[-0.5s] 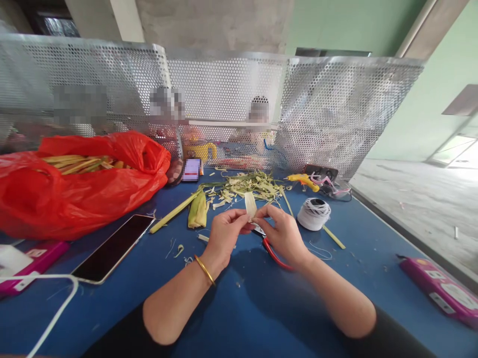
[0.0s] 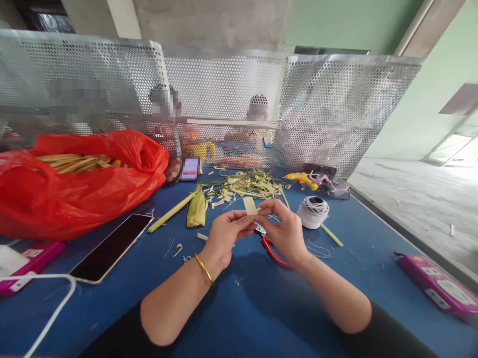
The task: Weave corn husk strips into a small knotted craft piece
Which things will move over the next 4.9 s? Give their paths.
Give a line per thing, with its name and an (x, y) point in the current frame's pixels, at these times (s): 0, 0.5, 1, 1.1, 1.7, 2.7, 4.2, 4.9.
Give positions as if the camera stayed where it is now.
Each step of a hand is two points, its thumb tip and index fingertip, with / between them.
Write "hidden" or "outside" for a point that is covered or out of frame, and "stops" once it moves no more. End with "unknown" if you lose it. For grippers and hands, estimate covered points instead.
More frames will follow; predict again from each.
right hand: (256, 215)/(259, 210) (254, 216)/(259, 212) (258, 218)/(248, 221) (257, 217)/(248, 223) (257, 216)/(256, 219) (256, 215)/(254, 222) (256, 214)/(258, 207) (254, 216)/(254, 221)

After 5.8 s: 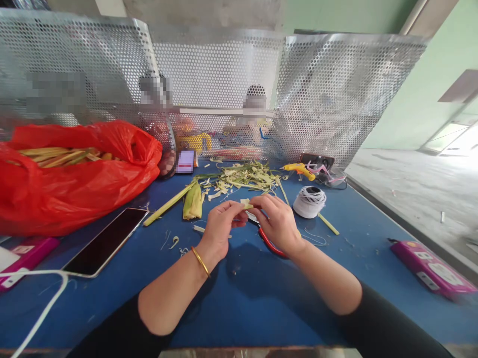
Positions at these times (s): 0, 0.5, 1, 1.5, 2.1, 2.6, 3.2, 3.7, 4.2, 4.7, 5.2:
pale corn husk strip: (246, 204) (248, 204) (249, 205) (250, 206) (247, 211) (245, 208) (210, 179) (215, 185) (231, 193) (253, 209) (266, 221)
red and yellow handled scissors: (264, 235) (264, 235) (264, 235) (264, 235) (264, 235) (264, 235) (267, 226) (265, 242) (272, 248) stops
left hand: (246, 204)/(245, 212) (249, 206)/(247, 206) (250, 205)/(247, 206) (250, 205)/(249, 208) (250, 204)/(246, 207) (248, 205)/(243, 206) (213, 176)/(210, 181) (220, 183)/(215, 188) (237, 191)/(232, 196) (256, 208)/(256, 212) (267, 219)/(271, 223)
right hand: (251, 208)/(247, 210) (250, 205)/(252, 208) (250, 206)/(254, 209) (250, 207)/(251, 209) (244, 210)/(246, 214) (246, 207)/(248, 214) (285, 237)/(277, 230) (280, 257)/(275, 253) (284, 213)/(280, 214) (288, 205)/(284, 207) (262, 253)/(264, 260)

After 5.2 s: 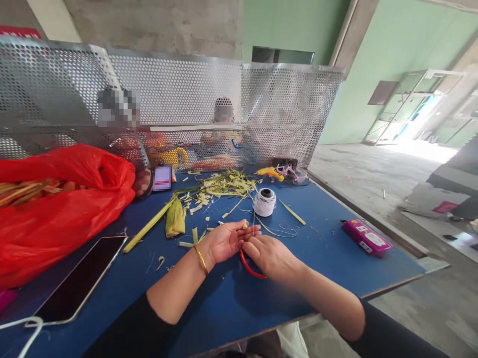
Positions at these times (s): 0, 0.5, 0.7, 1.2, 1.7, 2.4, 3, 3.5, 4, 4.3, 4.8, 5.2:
pale corn husk strip: (245, 224) (229, 218) (223, 214) (212, 208) (209, 207) (210, 208) (213, 211) (223, 229) (212, 226) (207, 219) (216, 218) (216, 218)
red and yellow handled scissors: (249, 264) (249, 264) (249, 264) (249, 264) (257, 256) (266, 241) (262, 243) (263, 250) stops
spool of white thread: (264, 202) (261, 206) (266, 205) (273, 199) stops
short piece of white thread: hidden hidden hidden hidden hidden hidden (233, 219) (227, 228) (228, 226) (237, 243) (227, 252) (225, 252)
left hand: (246, 222)/(249, 225) (228, 217)/(228, 217) (224, 213)/(222, 215) (213, 208)/(207, 208) (208, 207)/(204, 208) (211, 208)/(205, 208) (214, 211)/(208, 213) (226, 227)/(218, 232) (215, 224)/(209, 227) (212, 219)/(207, 221) (221, 218)/(216, 221) (220, 218)/(218, 220)
right hand: (244, 252)/(247, 258) (248, 197)/(265, 194) (260, 204)/(265, 196) (272, 203)/(266, 187) (271, 268)/(255, 238) (254, 224)/(254, 235) (261, 244)/(265, 243) (225, 241)/(215, 228) (240, 231)/(239, 236) (252, 235)/(249, 235) (208, 225)/(213, 220) (215, 221)/(217, 224)

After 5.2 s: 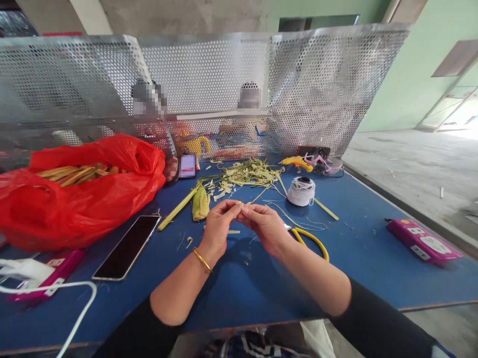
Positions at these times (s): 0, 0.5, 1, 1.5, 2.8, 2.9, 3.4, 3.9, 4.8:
pale corn husk strip: (241, 207) (253, 198) (255, 183) (252, 201) (241, 219) (241, 217) (248, 210) (254, 202) (253, 222)
knotted cross-shaped husk piece: (232, 233) (220, 233) (241, 191) (247, 208) (241, 207) (241, 208) (246, 204) (245, 206) (253, 220)
short piece of white thread: (251, 241) (259, 235) (262, 233) (258, 228) (252, 237) (253, 235) (254, 232) (256, 230) (255, 238)
left hand: (245, 207)/(242, 209) (225, 227)/(215, 229) (237, 190)/(237, 191) (249, 203)/(246, 210) (240, 198)/(239, 209) (242, 199)/(239, 210) (249, 202)/(248, 208) (249, 204)/(247, 207) (255, 216)/(254, 227)
right hand: (241, 209)/(241, 213) (254, 199)/(253, 205) (257, 187)/(257, 191) (255, 202)/(255, 205) (242, 220)/(245, 227) (241, 219)/(245, 225) (250, 210)/(250, 216) (260, 201)/(256, 206) (256, 220)/(260, 225)

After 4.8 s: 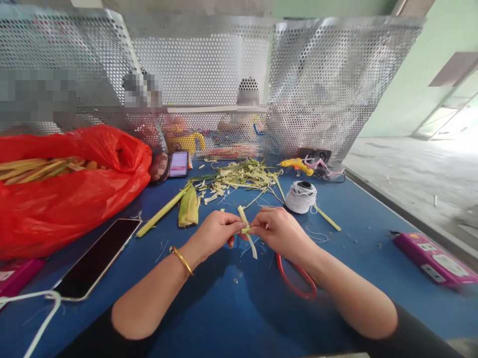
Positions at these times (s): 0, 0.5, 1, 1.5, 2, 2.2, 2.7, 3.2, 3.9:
pale corn husk strip: (246, 231) (248, 224) (248, 228) (248, 232) (252, 219) (250, 217) hidden hidden hidden
knotted cross-shaped husk piece: (246, 229) (246, 226) (238, 217) (247, 232) (249, 222) (247, 221) (249, 222) (248, 222) (241, 224)
short piece of white thread: (247, 250) (248, 248) (247, 247) (244, 251) (248, 248) (249, 247) (248, 247) (247, 248) (257, 239)
left hand: (249, 224)/(248, 237) (253, 221)/(251, 230) (250, 217)/(244, 230) (250, 234)/(244, 245) (255, 219)/(254, 221) (253, 219)/(252, 217) (254, 220)/(247, 217) (252, 216)/(246, 216) (250, 218)/(247, 220)
right hand: (250, 228)/(254, 234) (250, 221)/(258, 230) (246, 224)/(241, 232) (244, 225)/(250, 229) (255, 211)/(256, 217) (255, 211)/(256, 217) (254, 212)/(257, 219) (252, 212)/(255, 217) (249, 216)/(241, 218)

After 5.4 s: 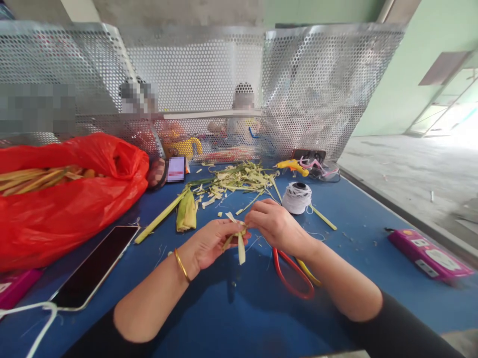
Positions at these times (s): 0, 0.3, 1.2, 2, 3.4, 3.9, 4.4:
knotted cross-shaped husk piece: (240, 236) (237, 228) (231, 221) (235, 227) (236, 226) (235, 225) (246, 241)
short piece of white thread: (255, 242) (254, 244) (248, 247) (257, 237) (251, 221) (246, 222) (251, 228)
left hand: (249, 228)/(245, 230) (246, 222)/(242, 223) (230, 213)/(231, 215) (240, 222)/(243, 222) (242, 218)/(242, 219) (241, 217)/(238, 221) (259, 243)/(253, 239)
right hand: (250, 220)/(247, 231) (247, 214)/(244, 213) (262, 237)/(257, 238) (251, 222)/(255, 223) (254, 216)/(253, 222) (250, 219)/(251, 226) (246, 226)/(255, 228)

